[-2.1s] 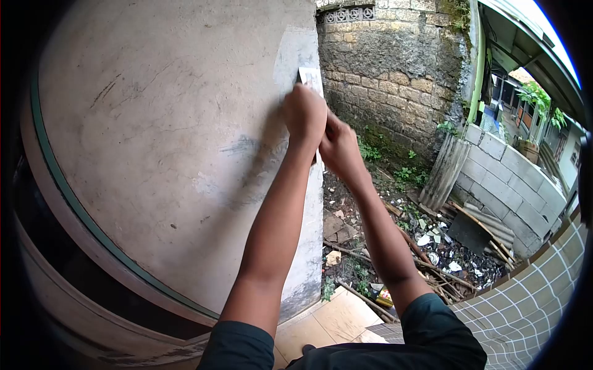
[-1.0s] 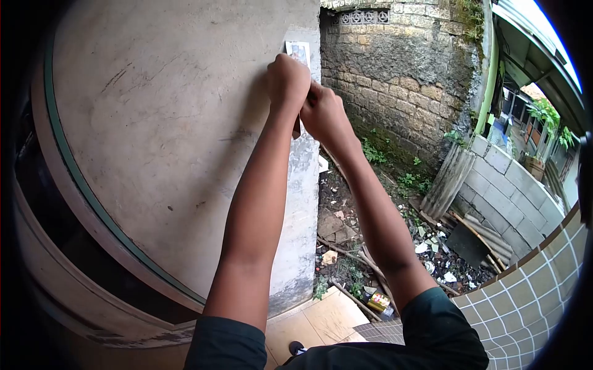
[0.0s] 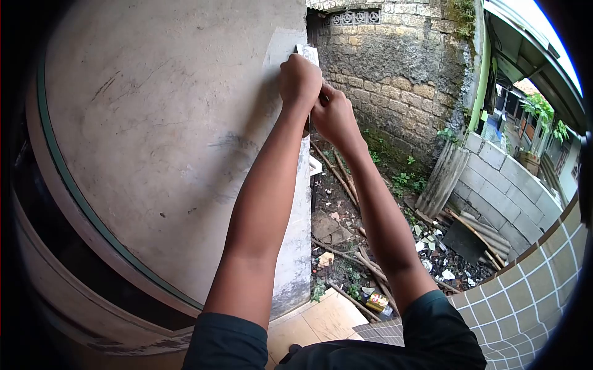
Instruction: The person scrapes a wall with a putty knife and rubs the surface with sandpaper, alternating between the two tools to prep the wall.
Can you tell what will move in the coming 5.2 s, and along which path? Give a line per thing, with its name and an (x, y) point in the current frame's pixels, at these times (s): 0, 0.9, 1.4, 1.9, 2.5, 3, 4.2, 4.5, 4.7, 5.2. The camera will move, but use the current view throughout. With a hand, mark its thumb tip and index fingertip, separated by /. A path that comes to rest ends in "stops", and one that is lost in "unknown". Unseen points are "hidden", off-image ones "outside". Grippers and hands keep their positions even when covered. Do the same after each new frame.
putty knife with red and black handle: (311, 61) (298, 72) (301, 230) (303, 310) (214, 247) (214, 266) (202, 279) (200, 281) (202, 279) (191, 275)
folded piece of sandpaper: hidden hidden hidden hidden (297, 211) (292, 28) (278, 111) (271, 127) (288, 56) (285, 38)
left hand: (306, 67)/(303, 71) (292, 78)/(291, 81) (310, 244)/(307, 245) (293, 295)/(299, 300) (215, 230)/(218, 247) (218, 251)/(218, 267) unknown
right hand: (315, 95)/(313, 86) (296, 103)/(295, 96) (311, 263)/(307, 258) (314, 305)/(302, 313) (298, 216)/(298, 206) (293, 41)/(301, 20) (278, 120)/(285, 100) (272, 140)/(278, 119) (286, 64)/(296, 46) (287, 47)/(289, 28)

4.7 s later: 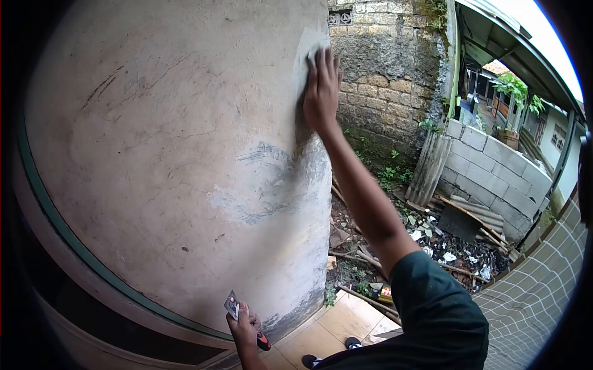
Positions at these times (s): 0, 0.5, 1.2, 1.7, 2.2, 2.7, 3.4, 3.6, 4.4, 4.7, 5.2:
putty knife with red and black handle: (240, 316) (228, 316) (223, 316) (217, 318) (246, 314) (230, 326) (216, 340) (209, 347) (216, 338) (210, 343) (265, 323)
folded piece of sandpaper: (312, 60) (312, 41) (283, 174) (324, 54) (314, 52) (258, 137) (293, 105) (297, 67) (293, 143) (308, 121) (320, 270)
left hand: (241, 301)/(244, 311) (227, 300)/(232, 312) (224, 302)/(227, 314) (218, 303)/(222, 314) (251, 304)/(253, 316) (231, 312)/(233, 322) (216, 326)/(219, 335) (207, 333)/(212, 341) (216, 325)/(218, 331) (208, 329)/(214, 341) (269, 313)/(270, 326)
right hand: (313, 69)/(319, 50) (315, 51)/(316, 31) (281, 187)/(281, 167) (326, 58)/(330, 42) (314, 63)/(320, 45) (256, 153)/(263, 127) (296, 113)/(300, 88) (293, 79)/(298, 57) (295, 153)/(296, 131) (308, 129)/(313, 109) (327, 259)/(315, 263)

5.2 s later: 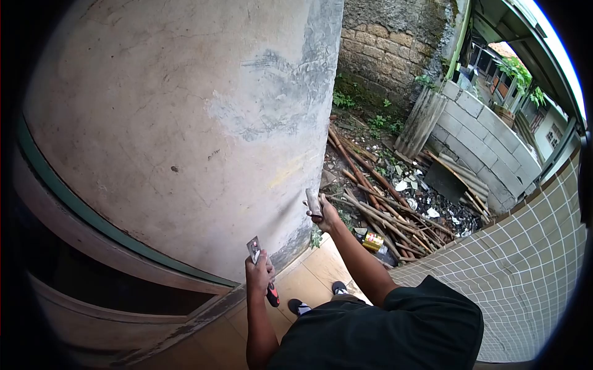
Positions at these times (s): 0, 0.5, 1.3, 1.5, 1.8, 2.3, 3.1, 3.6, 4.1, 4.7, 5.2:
putty knife with red and black handle: (259, 261) (298, 219) (334, 206) (346, 208) (357, 220) (342, 207) (345, 175) (332, 80) (318, 48) (317, 79) (305, 106)
folded piece of sandpaper: (313, 204) (315, 190) (328, 177) (332, 163) (309, 167) (300, 215) (329, 197) (326, 80) hidden hidden (296, 138)
left hand: (263, 249)/(264, 264) (307, 207)/(305, 213) (327, 180)/(326, 185) (334, 172)/(331, 173) (315, 177)/(306, 175) (308, 216)/(279, 197) (326, 167)/(322, 170) (336, 70)/(312, 52) (325, 53)/(297, 33) (316, 80)/(298, 59) (304, 102)/(303, 110)
right hand: (321, 192)/(308, 196) (317, 192)/(309, 192) (341, 210)/(337, 219) (354, 215)/(356, 224) (359, 222)/(364, 231) (349, 218)/(354, 223) (360, 186)/(347, 177) (341, 113)/(337, 88) (323, 93)/(331, 60) (319, 121)/(326, 86) (316, 118)/(306, 105)

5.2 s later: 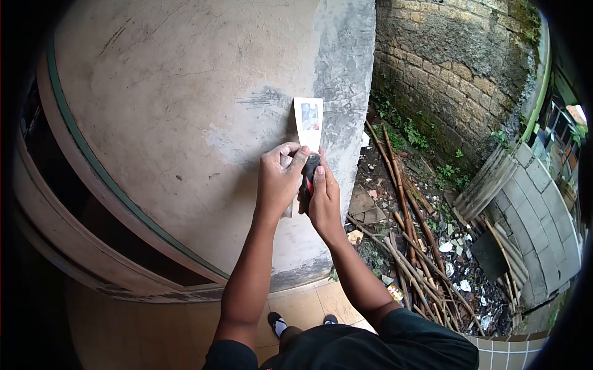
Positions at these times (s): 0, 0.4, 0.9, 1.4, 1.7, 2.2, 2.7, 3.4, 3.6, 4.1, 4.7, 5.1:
putty knife with red and black handle: (310, 153) (308, 166) (295, 153) (308, 130) (309, 129) (304, 134) (302, 135) (307, 125) (313, 120) (311, 107) (311, 94) (315, 93)
folded piece of sandpaper: (287, 185) (285, 193) (280, 219) hidden hidden hidden hidden hidden hidden hidden hidden hidden
left hand: (304, 149)/(306, 157) (304, 163)/(302, 161) (292, 196)/(284, 177) (308, 193)/(299, 169) (307, 188)/(302, 172) (303, 189)/(297, 171) (301, 190)/(290, 166) (312, 191)/(302, 175) (317, 189)/(308, 173) (316, 182)/(308, 165) (308, 170)/(302, 153) (319, 167)/(312, 147)
right hand: (318, 169)/(318, 149) (318, 133)/(308, 145) (279, 156)/(297, 117) (297, 136)/(310, 102) (298, 132)/(310, 104) (294, 135)/(307, 107) (292, 135)/(303, 108) (300, 144)/(305, 108) (304, 139)/(308, 102) (303, 128)/(304, 90) (302, 108)/(306, 78) (306, 108)/(306, 80)

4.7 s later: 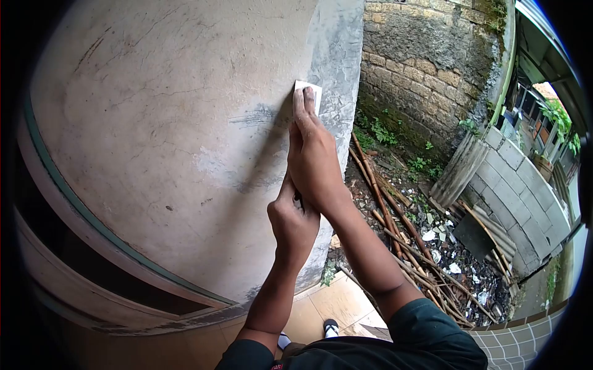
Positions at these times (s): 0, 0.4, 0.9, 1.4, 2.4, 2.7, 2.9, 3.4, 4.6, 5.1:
putty knife with red and black handle: (307, 109) (311, 108) (313, 124) (311, 110) (295, 122) (301, 105) (301, 100) (307, 93) (318, 30) (317, 32)
left hand: (309, 186)/(301, 169) (321, 182)/(312, 162) (324, 192)/(314, 176) (314, 186)/(300, 160) (292, 188)/(284, 167) (299, 173)/(296, 162) (305, 170)/(302, 154) (312, 166)/(310, 151) (318, 113)/(314, 113) (320, 101)/(314, 108)
right hand: (300, 125)/(301, 93) (304, 124)/(301, 95) (304, 140)/(301, 112) (303, 125)/(305, 95) (285, 131)/(300, 100) (297, 120)/(309, 80) (297, 119)/(303, 81) (302, 110)/(304, 74) (306, 51)/(304, 43) (309, 46)/(306, 38)

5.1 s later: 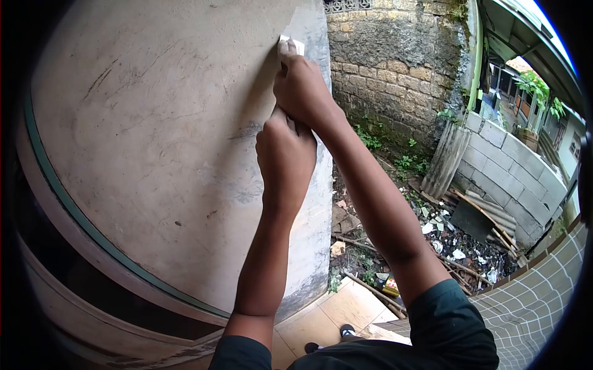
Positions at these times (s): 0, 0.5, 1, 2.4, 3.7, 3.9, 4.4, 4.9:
putty knife with red and black handle: (290, 55) (293, 41) (300, 30) (307, 154) (302, 117) (301, 121) (301, 128) (304, 105)
left hand: (299, 111)/(296, 117) (299, 100)/(295, 107) (302, 91)/(296, 96) (296, 126)/(292, 144) (289, 91)/(285, 110) (286, 95)/(285, 113) (286, 100)/(284, 116) (292, 83)/(283, 101)
right hand: (285, 68)/(282, 61) (284, 56)/(282, 46) (285, 51)/(286, 43) (305, 182)/(312, 153) (301, 150)/(304, 127) (301, 156)/(303, 137) (302, 156)/(303, 136) (306, 136)/(308, 120)

